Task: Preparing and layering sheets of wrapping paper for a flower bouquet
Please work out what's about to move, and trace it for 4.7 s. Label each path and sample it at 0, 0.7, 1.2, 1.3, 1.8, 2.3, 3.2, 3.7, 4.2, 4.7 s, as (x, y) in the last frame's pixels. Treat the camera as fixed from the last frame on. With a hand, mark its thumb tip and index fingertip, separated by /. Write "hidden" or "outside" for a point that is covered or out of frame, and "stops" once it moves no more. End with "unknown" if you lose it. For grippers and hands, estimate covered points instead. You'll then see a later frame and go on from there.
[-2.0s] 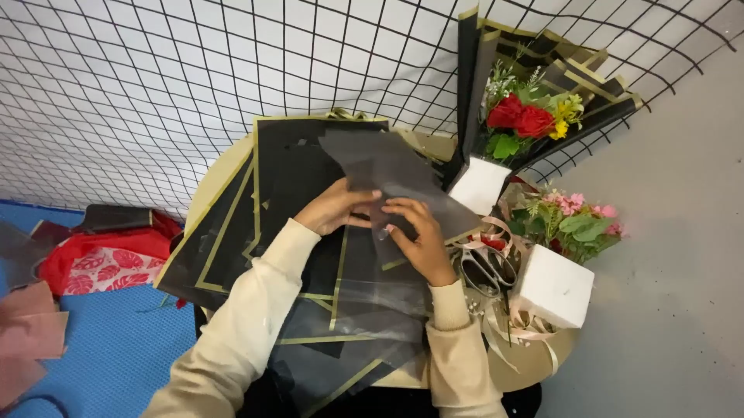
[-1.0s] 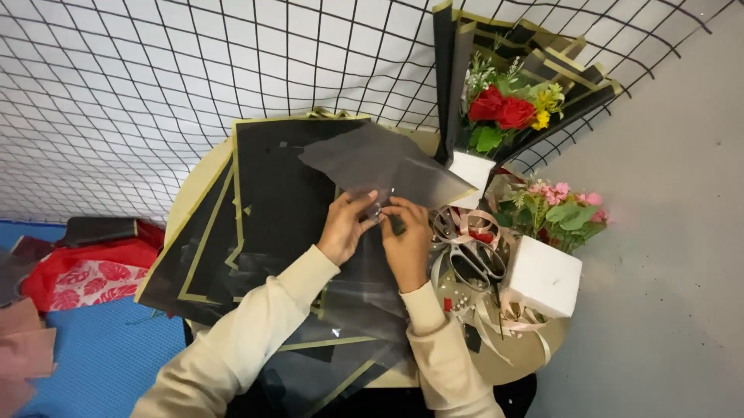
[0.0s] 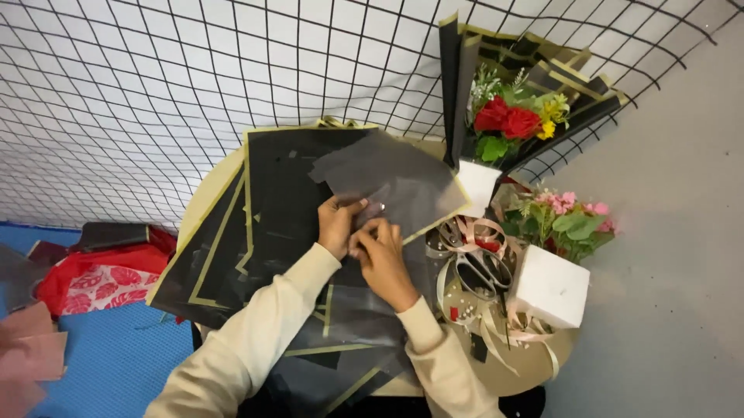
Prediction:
small piece of clear tape: (380, 227) (398, 219) hidden hidden hidden (387, 253) (372, 235) (371, 233) stops
left hand: (373, 200)/(366, 198) (386, 208)/(385, 194) (394, 209)/(388, 197) (398, 209)/(390, 198) (384, 210)/(379, 200) (373, 202)/(367, 198) (370, 194)/(375, 207) (381, 198)/(382, 219) (362, 197)/(352, 215) (361, 193)/(358, 217)
right hand: (355, 253)/(357, 251) (400, 226)/(411, 224) (394, 225)/(403, 232) (395, 226)/(405, 233) (388, 233)/(397, 238) (386, 253)/(414, 257) (378, 227)/(383, 224) (379, 223)/(379, 225) (394, 220)/(383, 224) (374, 220)/(384, 207)

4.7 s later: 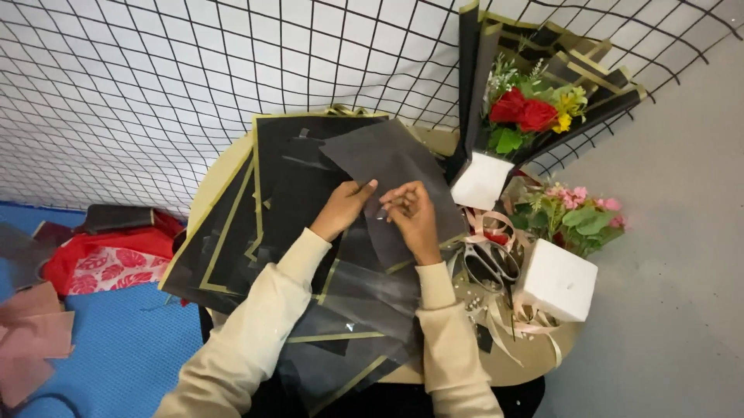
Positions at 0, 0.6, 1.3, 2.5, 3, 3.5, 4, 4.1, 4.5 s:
left hand: (372, 181)/(369, 205) (384, 190)/(375, 213) (374, 186)/(376, 203) (371, 193)/(366, 204) (374, 186)/(369, 201) (373, 189)/(370, 203) (373, 191)/(370, 206) (369, 188)/(367, 203) (368, 186)/(367, 202)
right hand: (386, 208)/(396, 196) (401, 206)/(399, 210) (373, 206)/(375, 193) (380, 201)/(379, 201) (378, 200)/(379, 193) (380, 203)/(380, 202) (379, 208)/(382, 205) (377, 206)/(380, 203) (378, 204)/(377, 202)

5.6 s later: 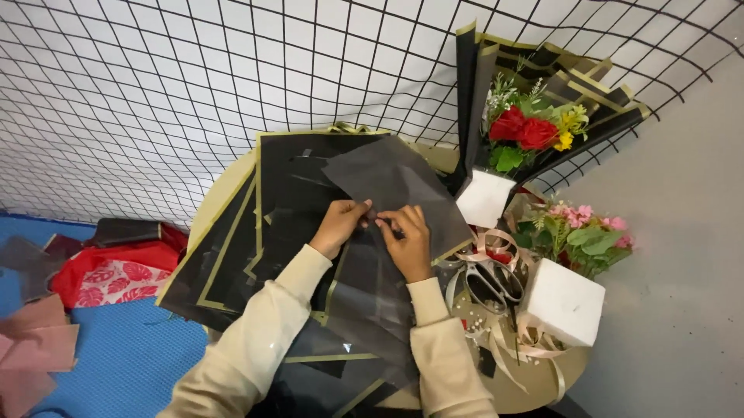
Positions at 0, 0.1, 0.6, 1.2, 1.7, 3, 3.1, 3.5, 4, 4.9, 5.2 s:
small piece of clear tape: hidden hidden hidden hidden hidden hidden (373, 226) (373, 230) (374, 230) (390, 230) (391, 229)
left hand: (373, 201)/(374, 218) (372, 201)/(372, 219) (375, 205)/(371, 221) (364, 194)/(359, 211) (377, 203)/(374, 213) (373, 207)/(369, 196) (372, 206)/(367, 199) (373, 209)/(368, 200) (371, 209)/(366, 198) (373, 218)/(373, 208) (374, 218)/(374, 208)

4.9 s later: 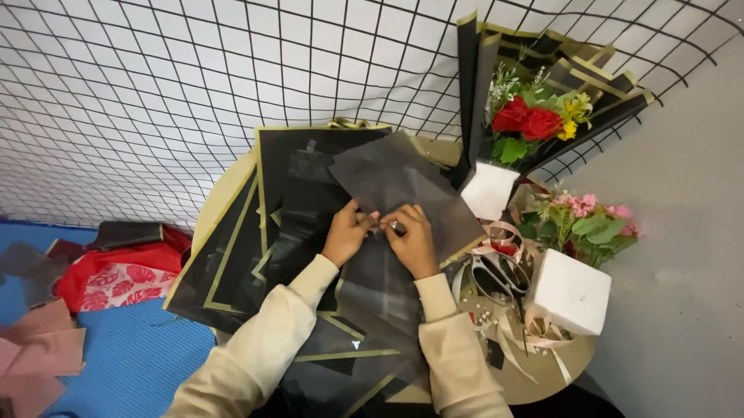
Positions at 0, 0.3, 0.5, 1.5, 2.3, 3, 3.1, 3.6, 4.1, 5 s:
translucent gray wrapping sheet with gold edge: (408, 202) (409, 201) (408, 203) (406, 203) (403, 224) (386, 271) (384, 261) (397, 265) (404, 260) (407, 261)
left hand: (376, 213)/(375, 204) (376, 214)/(376, 204) (375, 209)/(376, 198) (372, 209)/(369, 196) (356, 218)/(350, 182) (341, 188)/(350, 174) (348, 182)/(353, 175) (362, 187)/(372, 186) (378, 218)/(387, 197) (384, 241)/(377, 178)
right hand: (384, 225)/(383, 223) (386, 226)/(384, 226) (385, 225)/(383, 225) (380, 222)/(380, 224) (373, 285)/(378, 284) (366, 339)/(362, 340) (365, 338)/(359, 332) (384, 227)/(402, 240) (375, 231)/(379, 222) (382, 228)/(384, 222)

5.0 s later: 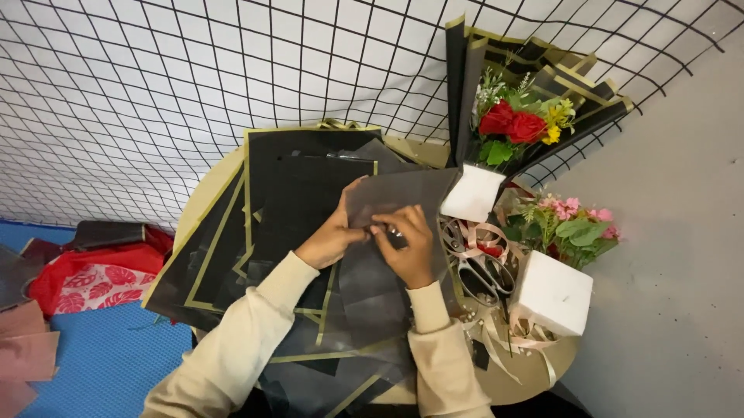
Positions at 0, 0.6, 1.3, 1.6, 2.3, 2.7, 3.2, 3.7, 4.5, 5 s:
translucent gray wrapping sheet with gold edge: (395, 255) (393, 264) (374, 241) (370, 231) (378, 250) stops
small piece of clear tape: (393, 231) hidden hidden (460, 216) (392, 222) (383, 222) (383, 218) (382, 216) (381, 225) (379, 226)
left hand: (373, 238)/(366, 175) (374, 242)/(374, 178) (338, 213)/(342, 172) (330, 206)/(330, 171) (382, 238)/(388, 216) (378, 225)/(386, 223) (379, 220)/(384, 218) (376, 218)/(383, 213) (380, 227)/(391, 220) (380, 227)/(388, 222)
right hand: (371, 224)/(373, 218) (387, 215)/(386, 218) (508, 207)/(504, 217) (463, 204)/(468, 193) (384, 223)/(401, 195) (377, 228)/(394, 195) (382, 218)/(407, 196) (384, 213)/(384, 204) (377, 224)/(402, 217) (374, 225)/(398, 218)

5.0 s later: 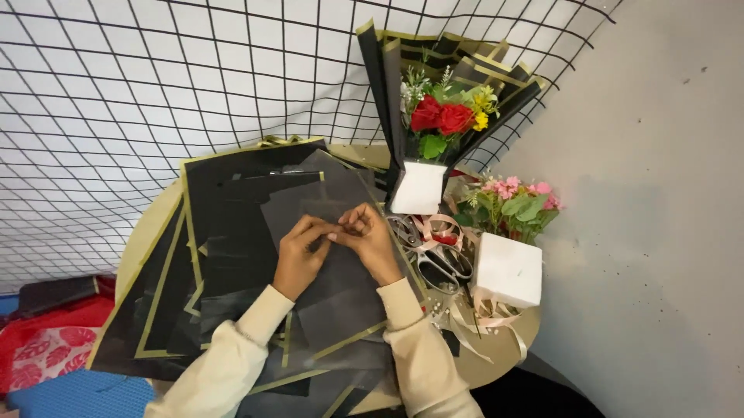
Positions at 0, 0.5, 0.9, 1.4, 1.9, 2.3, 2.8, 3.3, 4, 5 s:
translucent gray wrapping sheet with gold edge: (335, 260) (335, 260) (335, 260) (335, 260) (335, 260) (335, 260) (335, 260) (335, 260) (335, 260) (352, 261)
small piece of clear tape: (331, 235) (337, 238) (338, 227) (339, 232) (328, 231) (331, 226) (333, 228) (355, 219) hidden hidden
left hand: (331, 235)/(338, 230) (334, 242)/(343, 234) (327, 236)/(335, 227) (340, 237)/(341, 224) (326, 224)/(329, 221) (333, 224)/(346, 227) (329, 228)/(332, 222) (329, 224)/(350, 225) (311, 222)/(318, 222) (293, 230)/(277, 210)
right hand: (327, 235)/(350, 224) (333, 240)/(348, 221) (346, 229)/(360, 216) (339, 226)/(350, 222) (327, 241)/(327, 222) (338, 224)/(331, 219) (332, 231)/(331, 210) (353, 217)/(352, 214) (543, 295)/(544, 294) (388, 230)/(402, 224)

